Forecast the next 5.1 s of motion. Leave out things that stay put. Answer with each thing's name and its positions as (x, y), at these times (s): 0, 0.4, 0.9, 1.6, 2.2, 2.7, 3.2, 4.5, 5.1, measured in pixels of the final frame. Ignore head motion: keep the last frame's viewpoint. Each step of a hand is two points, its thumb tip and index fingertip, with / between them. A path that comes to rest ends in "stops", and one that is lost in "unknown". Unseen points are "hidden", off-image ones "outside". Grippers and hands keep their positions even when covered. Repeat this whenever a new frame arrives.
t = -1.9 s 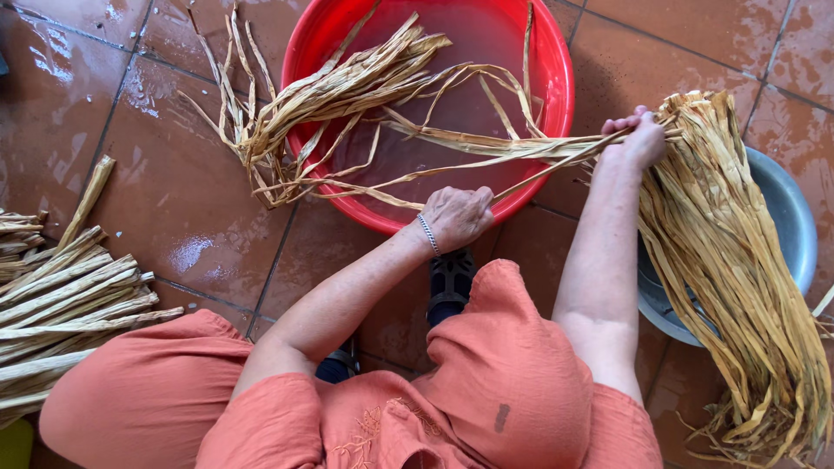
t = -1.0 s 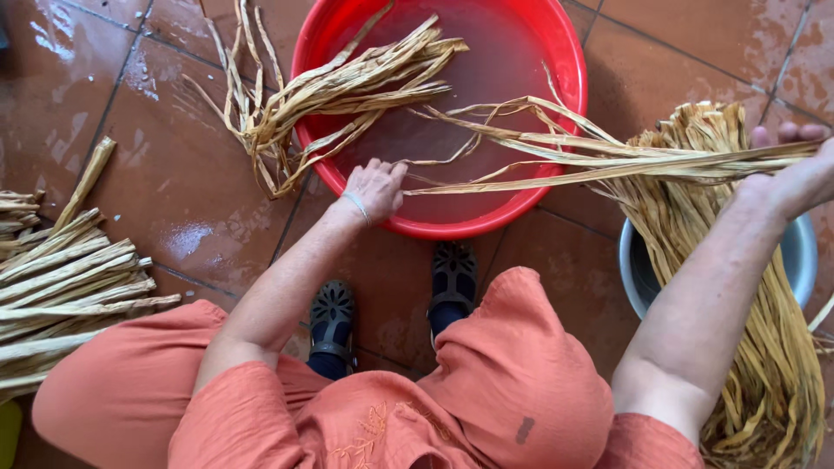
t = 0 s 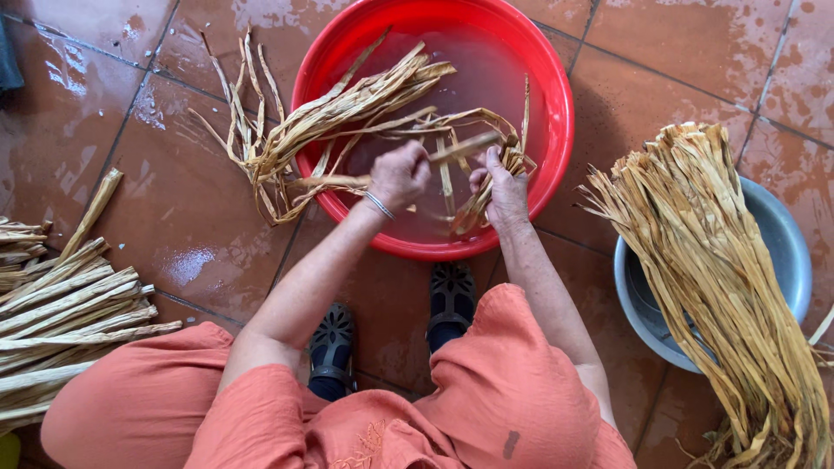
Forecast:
bunch of dried plant stalks: (489, 163) (490, 147) (484, 147) (497, 141) (540, 175) (583, 165) (631, 150) (460, 203) (487, 132)
left hand: (425, 160)/(422, 158) (480, 165)/(476, 168) (478, 184)/(480, 177) (490, 184)/(489, 193) (495, 222)/(487, 222) (445, 242)/(439, 238) (469, 219)/(467, 141) (400, 216)/(398, 217) (526, 131)/(511, 83)
right hand: (496, 149)/(492, 149) (490, 156)/(479, 150) (487, 153)/(485, 157) (511, 145)/(503, 150) (630, 114)/(615, 119) (726, 131)/(722, 130) (787, 68)/(759, 71) (489, 157)/(508, 131) (514, 39)/(506, 39)

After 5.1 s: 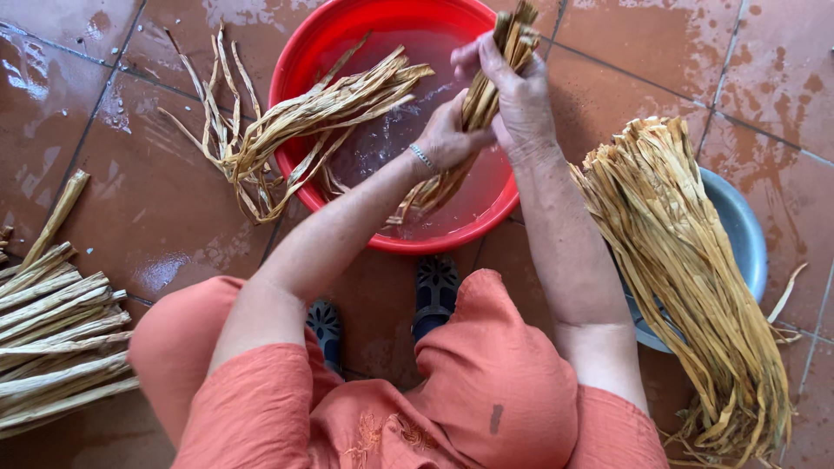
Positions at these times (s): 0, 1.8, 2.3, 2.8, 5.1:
bunch of dried plant stalks: (463, 137) (302, 133) (316, 129) hidden (268, 143)
right hand: (489, 46)/(482, 46) (400, 184)/(393, 171) (400, 184)/(413, 187) (435, 182)/(448, 140) (324, 191)/(317, 171)

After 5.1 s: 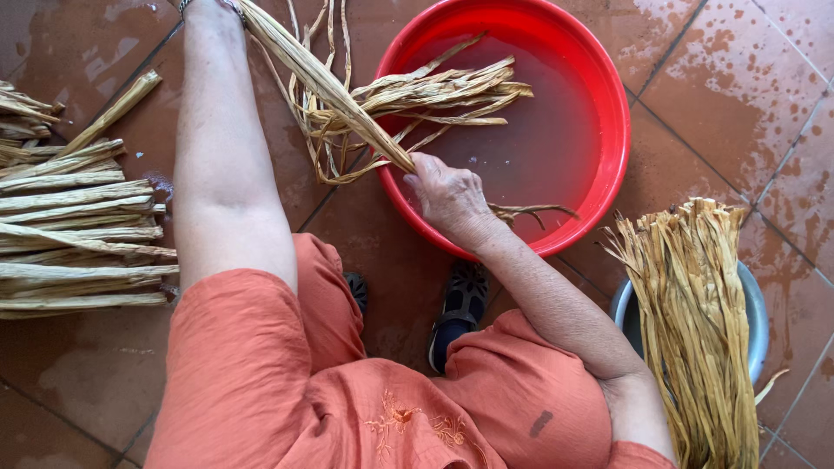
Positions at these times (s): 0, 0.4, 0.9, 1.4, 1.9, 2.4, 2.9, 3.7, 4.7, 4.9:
bunch of dried plant stalks: (349, 111) (324, 114) (319, 121) (484, 123) (728, 322) (679, 321) hidden hidden hidden hidden
bunch of dried plant stalks: hidden hidden hidden hidden hidden hidden hidden (392, 136) (428, 171) (434, 169)
right hand: (410, 179)/(411, 159) (422, 184)/(417, 165) (425, 185)/(425, 182) (612, 229)/(615, 229) (780, 463)/(781, 452) (721, 449)/(727, 441) (656, 301)/(660, 291) (490, 202)/(484, 197) (549, 188)/(531, 183) (564, 186)/(545, 182)

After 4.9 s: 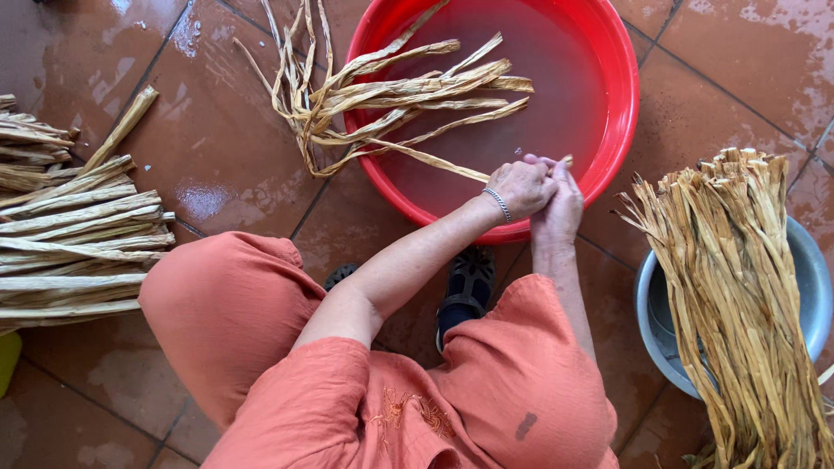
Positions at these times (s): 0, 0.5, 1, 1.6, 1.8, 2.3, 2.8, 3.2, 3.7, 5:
bunch of dried plant stalks: (430, 159) (476, 198) (544, 217) (572, 212) (561, 186) (468, 214) (429, 204) (440, 200) (518, 204) (465, 221)
left hand: (550, 178)/(541, 183) (578, 215)/(566, 214) (542, 227)/(531, 223) (425, 204)/(417, 200) (409, 198)/(406, 187) (487, 159)/(481, 152) (510, 175)/(507, 181) (528, 188)/(518, 195) (488, 220)/(482, 217) (451, 122)/(448, 117)
right hand: (569, 161)/(548, 160) (672, 159)/(665, 157) (752, 175)/(755, 170) outside (778, 168)/(759, 155) (538, 156)/(534, 156) (525, 160)/(513, 154) (569, 154)/(555, 154) (696, 168)/(688, 161) (533, 152)/(529, 150)

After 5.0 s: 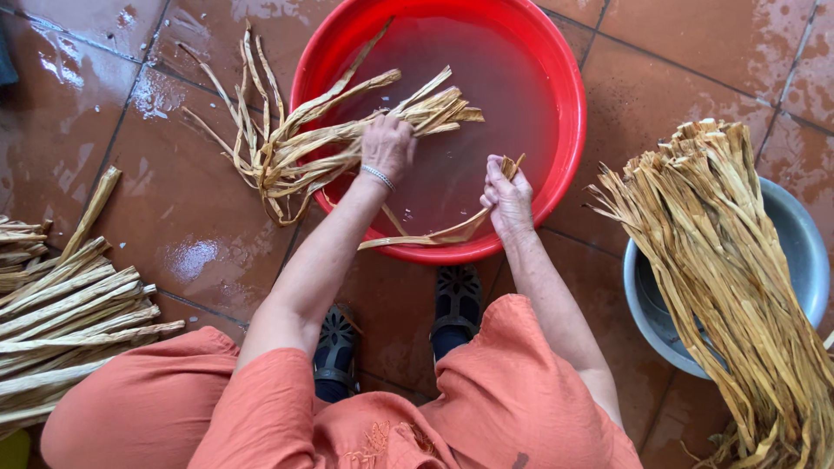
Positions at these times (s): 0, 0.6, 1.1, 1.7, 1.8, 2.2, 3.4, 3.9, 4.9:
bunch of dried plant stalks: (443, 236) (409, 229) (405, 237) (433, 212) (442, 207) (518, 190) (463, 222) (446, 227) (399, 231)
left hand: (413, 141)/(409, 138) (481, 174)/(482, 176) (485, 199)/(487, 195) (516, 194)/(509, 201) (519, 197)/(512, 203) (505, 220)/(496, 220) (376, 116)/(374, 107) (427, 206)/(429, 200) (479, 199)/(474, 205)
right hand: (495, 157)/(492, 156) (489, 167)/(483, 159) (506, 154)/(488, 164) (577, 133)/(563, 139) (591, 127)/(579, 134) (694, 127)/(677, 123) (518, 150)/(511, 150) (498, 151)/(485, 155) (504, 165)/(492, 167)

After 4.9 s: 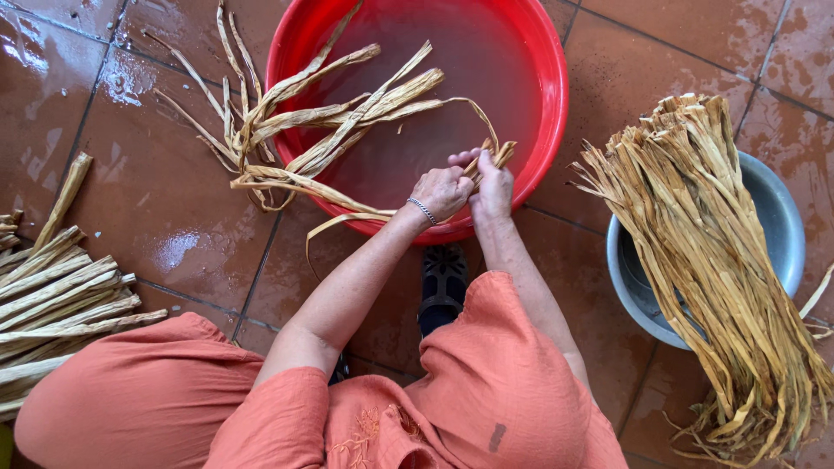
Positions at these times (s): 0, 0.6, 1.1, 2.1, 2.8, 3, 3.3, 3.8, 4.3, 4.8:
bunch of dried plant stalks: (384, 214) (458, 176) (501, 174) (585, 135) (569, 95) (498, 97) (430, 189) (410, 222) (404, 220) (372, 215)
left hand: (464, 178)/(460, 185) (472, 205)/(463, 202) (452, 222)/(445, 216) (420, 204)/(416, 145) (379, 148)/(376, 140) (333, 110)/(316, 92) (362, 204)/(333, 189) (390, 127)/(386, 123) (408, 201)/(409, 194) (464, 159)/(461, 160)
right hand: (488, 142)/(476, 145) (595, 107)/(581, 107) (670, 108)/(668, 102) (786, 70)/(764, 64) unknown

